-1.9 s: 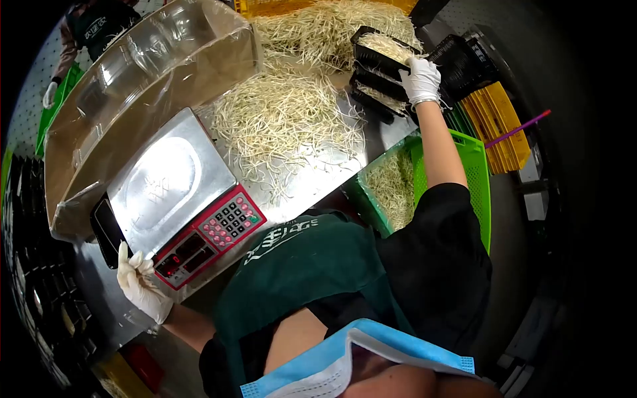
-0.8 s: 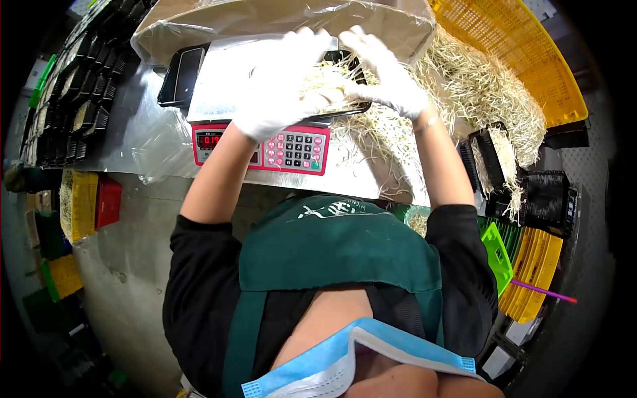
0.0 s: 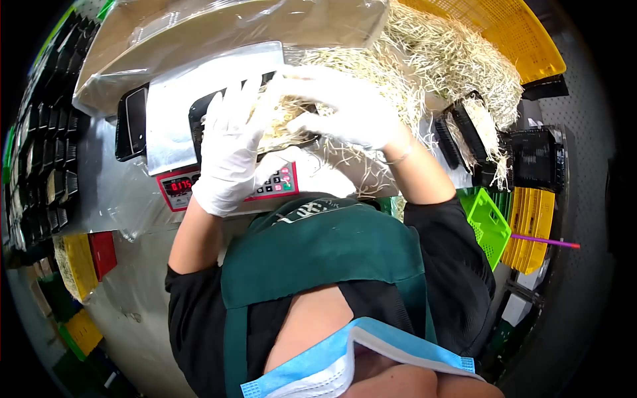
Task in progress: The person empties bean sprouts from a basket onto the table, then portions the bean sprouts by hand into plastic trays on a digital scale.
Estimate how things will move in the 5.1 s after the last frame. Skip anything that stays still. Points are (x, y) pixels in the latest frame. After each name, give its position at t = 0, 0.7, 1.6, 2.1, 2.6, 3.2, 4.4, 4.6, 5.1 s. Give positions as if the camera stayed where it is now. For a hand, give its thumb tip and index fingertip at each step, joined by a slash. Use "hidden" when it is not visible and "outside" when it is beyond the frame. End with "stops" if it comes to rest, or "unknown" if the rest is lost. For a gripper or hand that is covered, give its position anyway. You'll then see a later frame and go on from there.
black plastic tray of bean sprouts: (257, 119) (236, 108) stops
bunch of loose bean sprouts: (368, 85) (363, 93) (379, 127) (368, 129) (379, 131) (375, 128) (372, 148) (377, 119) (371, 135)
left hand: (279, 144)/(273, 95) (347, 80)/(318, 45) (330, 138)/(327, 113) (360, 133)/(354, 109) (334, 155)/(337, 125) (343, 124)/(345, 111) (364, 170)/(371, 157) (368, 127)/(371, 114) (337, 169)/(340, 156)
right hand: (299, 113)/(288, 87) (365, 77)/(368, 57) (408, 118)/(402, 96) (382, 138)/(381, 105) (421, 130)/(419, 109) (409, 129)/(404, 104) (379, 161)/(372, 143) (410, 123)/(397, 97) (403, 133)/(399, 114)

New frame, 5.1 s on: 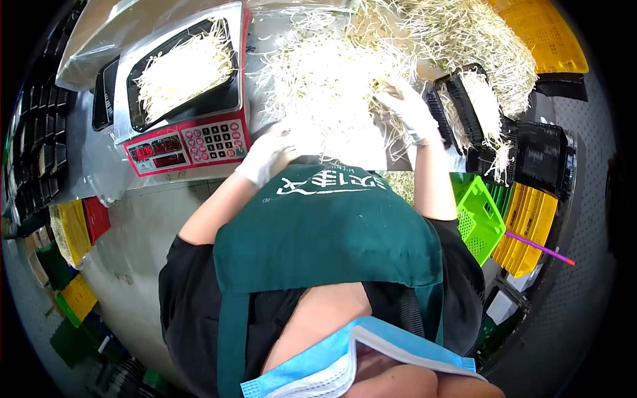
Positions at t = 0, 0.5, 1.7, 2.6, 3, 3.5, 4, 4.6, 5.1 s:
bunch of loose bean sprouts: (333, 98) (336, 97) (330, 91) (333, 87) (340, 91) (329, 87) (339, 98) (363, 72) (345, 81)
left hand: (294, 134)/(303, 121) (300, 106)/(302, 92) (301, 99)/(310, 89) (326, 90)/(322, 57) (338, 116)/(343, 83) (346, 114)/(353, 105) (328, 110)/(335, 82) (338, 68)/(351, 55) (321, 83)/(321, 68)
right hand: (377, 99)/(379, 78) (380, 98)/(380, 88) (363, 100)/(376, 71) (351, 88)/(350, 47) (388, 66)/(379, 49) (329, 77)/(322, 41) (360, 109)/(362, 68) (396, 74)/(399, 53) (392, 77)/(400, 57)

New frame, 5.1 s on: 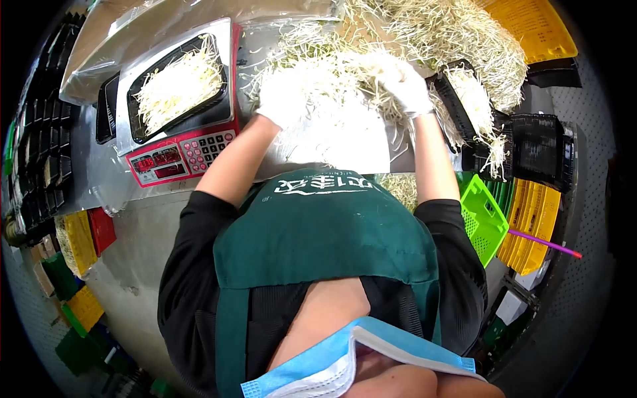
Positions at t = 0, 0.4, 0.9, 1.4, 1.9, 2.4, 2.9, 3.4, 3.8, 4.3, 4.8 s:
bunch of loose bean sprouts: (333, 88) (323, 111) (329, 106) (331, 95) (324, 113) (326, 106) (330, 92) (326, 111) (309, 116) (372, 75) (339, 63)
left hand: (309, 92)/(309, 77) (295, 154)/(309, 131) (313, 109)/(320, 93) (298, 102)/(304, 86) (307, 137)/(312, 109) (316, 93)/(328, 83) (308, 101)/(310, 87) (313, 139)/(318, 110) (306, 130)/(299, 120) (308, 139)/(313, 126) (144, 132)/(121, 114)
right hand: (378, 80)/(386, 60) (365, 98)/(366, 74) (339, 116)/(352, 81) (388, 108)/(376, 79) (350, 114)/(346, 78) (332, 124)/(334, 85) (382, 107)/(368, 77) (349, 125)/(346, 81) (307, 137)/(313, 91) (394, 71)/(372, 51) (358, 56)/(343, 30)

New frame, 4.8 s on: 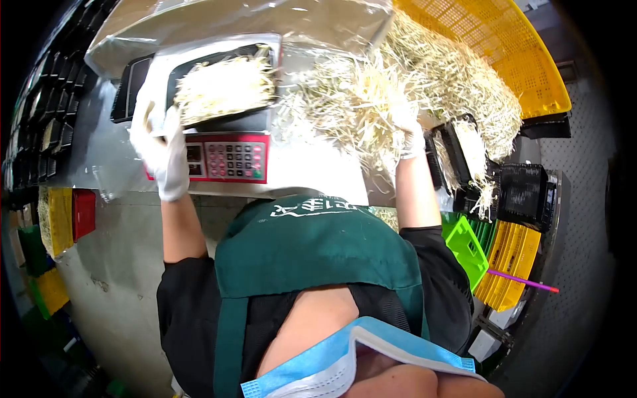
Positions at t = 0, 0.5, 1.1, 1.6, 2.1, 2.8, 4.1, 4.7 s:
black plastic tray of bean sprouts: (221, 88) (221, 88) (221, 88) (221, 88) (221, 88) (221, 88) (200, 95) (187, 96)
bunch of loose bean sprouts: (376, 104) (179, 95) (198, 88) (167, 99) (215, 91) (214, 86) (193, 95) (187, 96)
left hand: (188, 119)/(172, 92) (175, 62)/(177, 43) (169, 100)/(171, 70) (218, 102)/(206, 71) (210, 102)/(206, 68) (196, 108)/(192, 69) (179, 124)/(188, 76) (162, 121)/(145, 96)
right hand: (394, 102)/(381, 75) (201, 104)/(177, 62) (250, 96)/(242, 49) (207, 107)/(193, 81) (255, 93)/(248, 65) (263, 59)/(261, 40) (202, 88)/(204, 55) (210, 81)/(213, 73)

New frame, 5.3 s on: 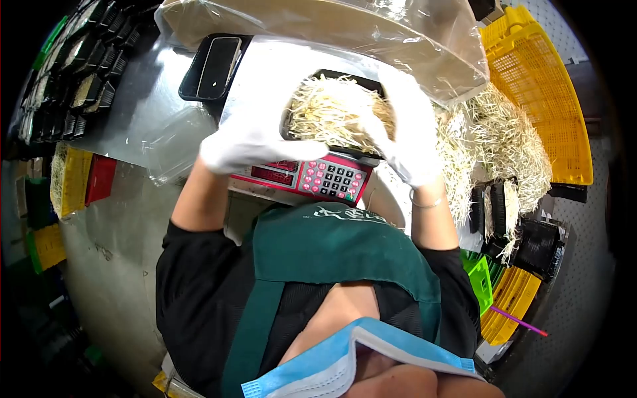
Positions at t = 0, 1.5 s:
left hand: (326, 151)/(323, 73) (138, 134)/(141, 136)
right hand: (367, 117)/(386, 76) (430, 110)/(431, 97)

